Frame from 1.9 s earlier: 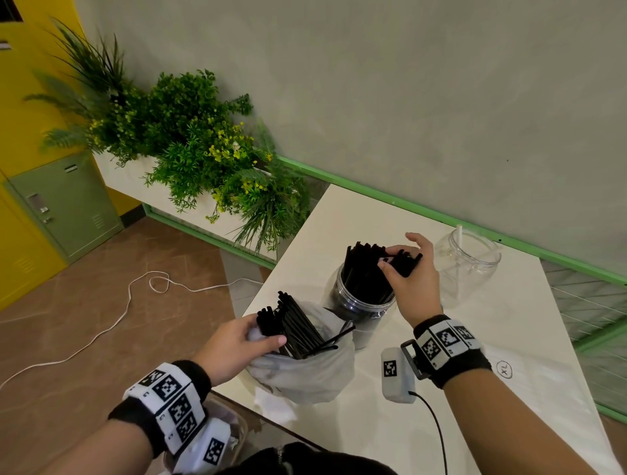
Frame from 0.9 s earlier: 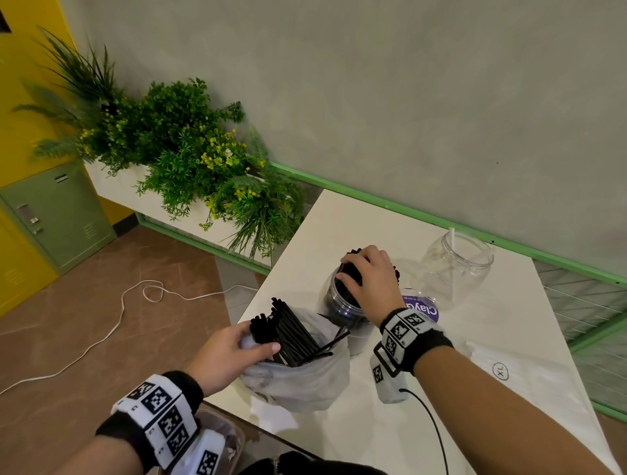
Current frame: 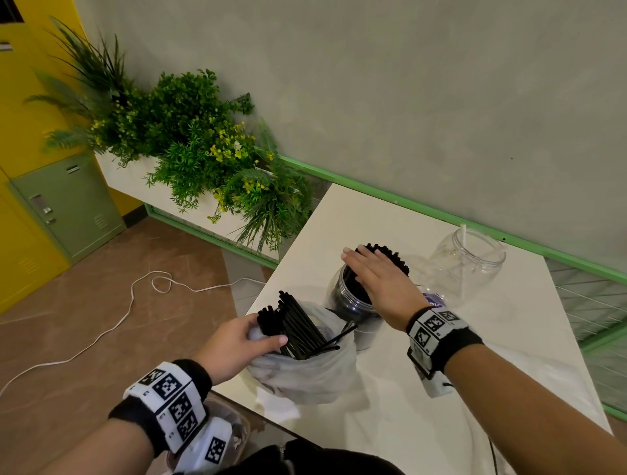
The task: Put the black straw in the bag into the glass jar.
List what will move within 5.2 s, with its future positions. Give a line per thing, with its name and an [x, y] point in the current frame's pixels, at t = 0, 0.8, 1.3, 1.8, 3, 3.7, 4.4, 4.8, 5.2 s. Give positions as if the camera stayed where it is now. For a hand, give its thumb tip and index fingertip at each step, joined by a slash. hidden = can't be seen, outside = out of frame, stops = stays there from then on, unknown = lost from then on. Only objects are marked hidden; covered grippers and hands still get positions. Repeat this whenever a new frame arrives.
right hand: [363, 275]/[344, 257] [347, 259]/[361, 244] [356, 247]/[359, 238] [352, 243]/[364, 228] [338, 287]/[338, 237] [359, 247]/[369, 221] [350, 261]/[360, 235] [341, 284]/[342, 255] [314, 339]/[320, 321]

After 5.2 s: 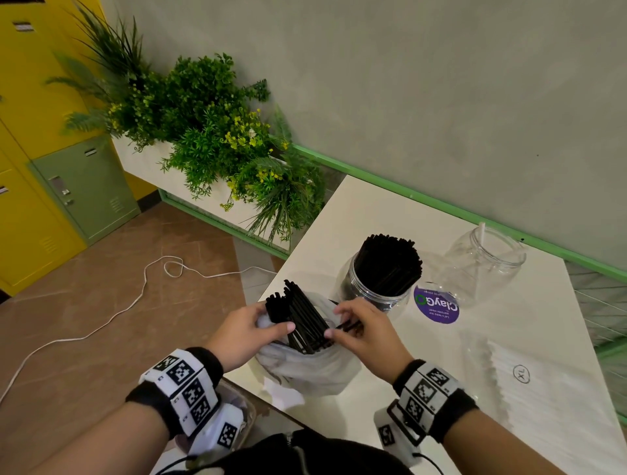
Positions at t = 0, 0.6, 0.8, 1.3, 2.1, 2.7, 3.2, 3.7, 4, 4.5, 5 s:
bundle of black straws: [299, 317] [293, 314] [298, 318] [298, 316] [315, 320] [327, 316] [338, 313] [342, 326] [361, 336] [379, 339] [427, 308]
translucent bag with black zipper: [310, 360] [306, 365] [305, 366] [306, 366] [300, 356] [297, 339] [301, 336] [309, 333] [308, 356] [317, 357] [336, 358]
left hand: [294, 324]/[291, 311] [290, 325]/[288, 313] [295, 327]/[295, 314] [296, 328]/[292, 313] [293, 322]/[302, 300] [284, 319]/[295, 301] [276, 315]/[291, 295] [304, 351]/[321, 326] [318, 424]/[315, 379] [310, 399]/[316, 367] [322, 389]/[325, 363]
right hand: [325, 333]/[332, 315] [293, 335]/[301, 289] [292, 350]/[297, 296] [288, 340]/[295, 307] [293, 317]/[305, 294] [314, 296]/[327, 279] [327, 298]/[342, 280] [322, 326]/[329, 319] [343, 337]/[346, 334] [358, 349]/[360, 350] [398, 317]/[396, 314]

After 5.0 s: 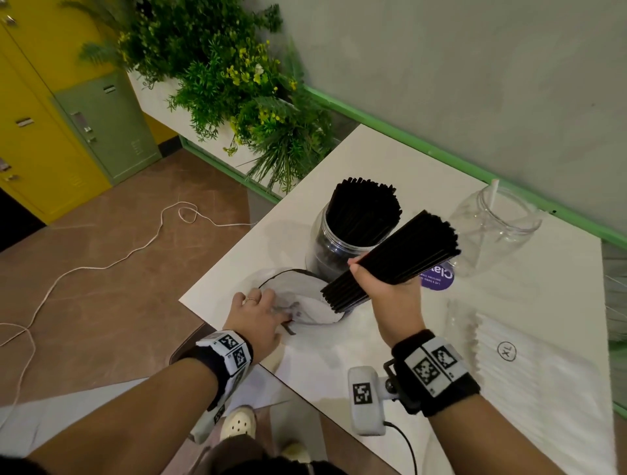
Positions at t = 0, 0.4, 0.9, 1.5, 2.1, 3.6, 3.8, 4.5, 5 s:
bundle of black straws: [392, 261] [452, 189] [406, 174] [400, 180] [396, 184] [387, 191] [390, 193] [376, 199] [365, 191]
large bunch of black straws: [362, 212] [362, 212] [362, 212] [351, 204] stops
translucent bag with black zipper: [299, 306] [312, 310] [295, 301] stops
left hand: [281, 333]/[290, 310] [294, 301]/[296, 293] [321, 236]/[330, 232] [340, 206]/[349, 180] [355, 201]/[366, 174] [358, 210]/[370, 183] [359, 212]/[368, 184] [353, 215]/[364, 187] [339, 212]/[347, 168]
right hand: [357, 267]/[357, 264] [398, 198]/[398, 196] [369, 180]/[380, 177] [363, 181]/[375, 179] [371, 184]/[377, 173] [370, 199]/[383, 182] [381, 201]/[387, 192] [390, 158]/[399, 133] [391, 163]/[395, 111]

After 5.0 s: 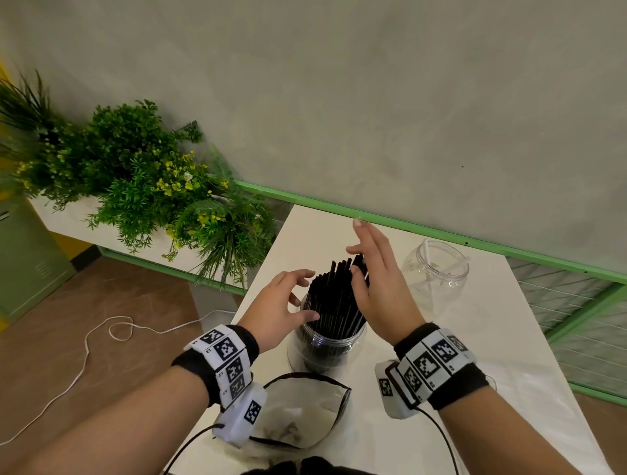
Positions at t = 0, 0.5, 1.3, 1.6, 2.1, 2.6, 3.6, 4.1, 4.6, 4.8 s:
large bunch of black straws: [325, 307] [327, 307] [338, 301] [330, 306] [338, 305] [339, 304] [339, 296] [332, 300] [331, 296] [330, 295]
left hand: [319, 313]/[315, 270] [319, 323]/[314, 277] [308, 324]/[308, 281] [309, 325]/[308, 281] [313, 321]/[308, 279] [322, 320]/[307, 278] [345, 315]/[324, 276] [278, 325]/[257, 287] unknown
right hand: [356, 265]/[349, 226] [331, 287]/[325, 278] [324, 315]/[314, 294] [328, 298]/[340, 265] [362, 277]/[351, 272] [354, 295]/[358, 266] [334, 314]/[357, 255] [325, 326]/[334, 252] unknown

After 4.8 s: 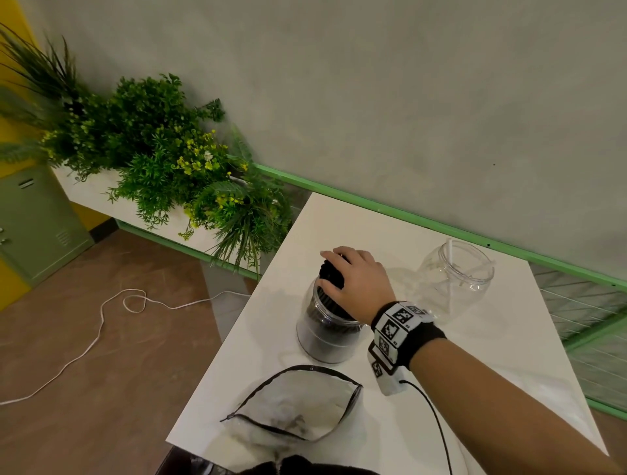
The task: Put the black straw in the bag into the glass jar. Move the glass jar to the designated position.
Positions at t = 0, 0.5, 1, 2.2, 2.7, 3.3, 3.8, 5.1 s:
translucent bag with black zipper: [294, 411] hidden hidden [331, 408] stops
round clear glass jar: [455, 276] [455, 276] [455, 276] hidden hidden [419, 368] [419, 368] hidden
white wrapped straw: [450, 269] [450, 269] [450, 269] hidden hidden hidden hidden [551, 390]

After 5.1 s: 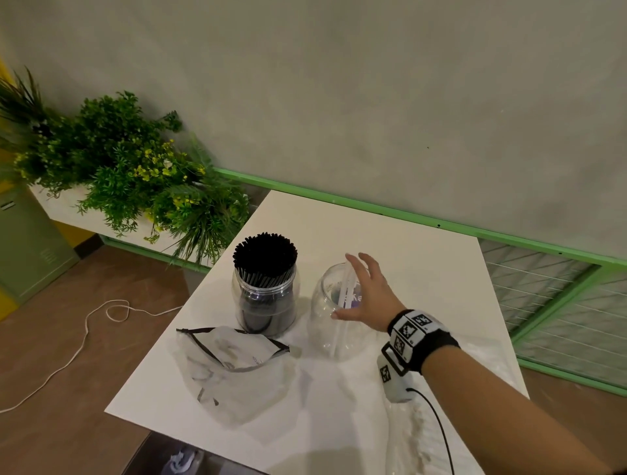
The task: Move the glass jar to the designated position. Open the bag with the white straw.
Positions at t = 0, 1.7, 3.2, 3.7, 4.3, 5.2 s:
zip bag of white straws: [456, 411] [499, 394] [405, 347] [401, 360] [384, 357] [385, 350]

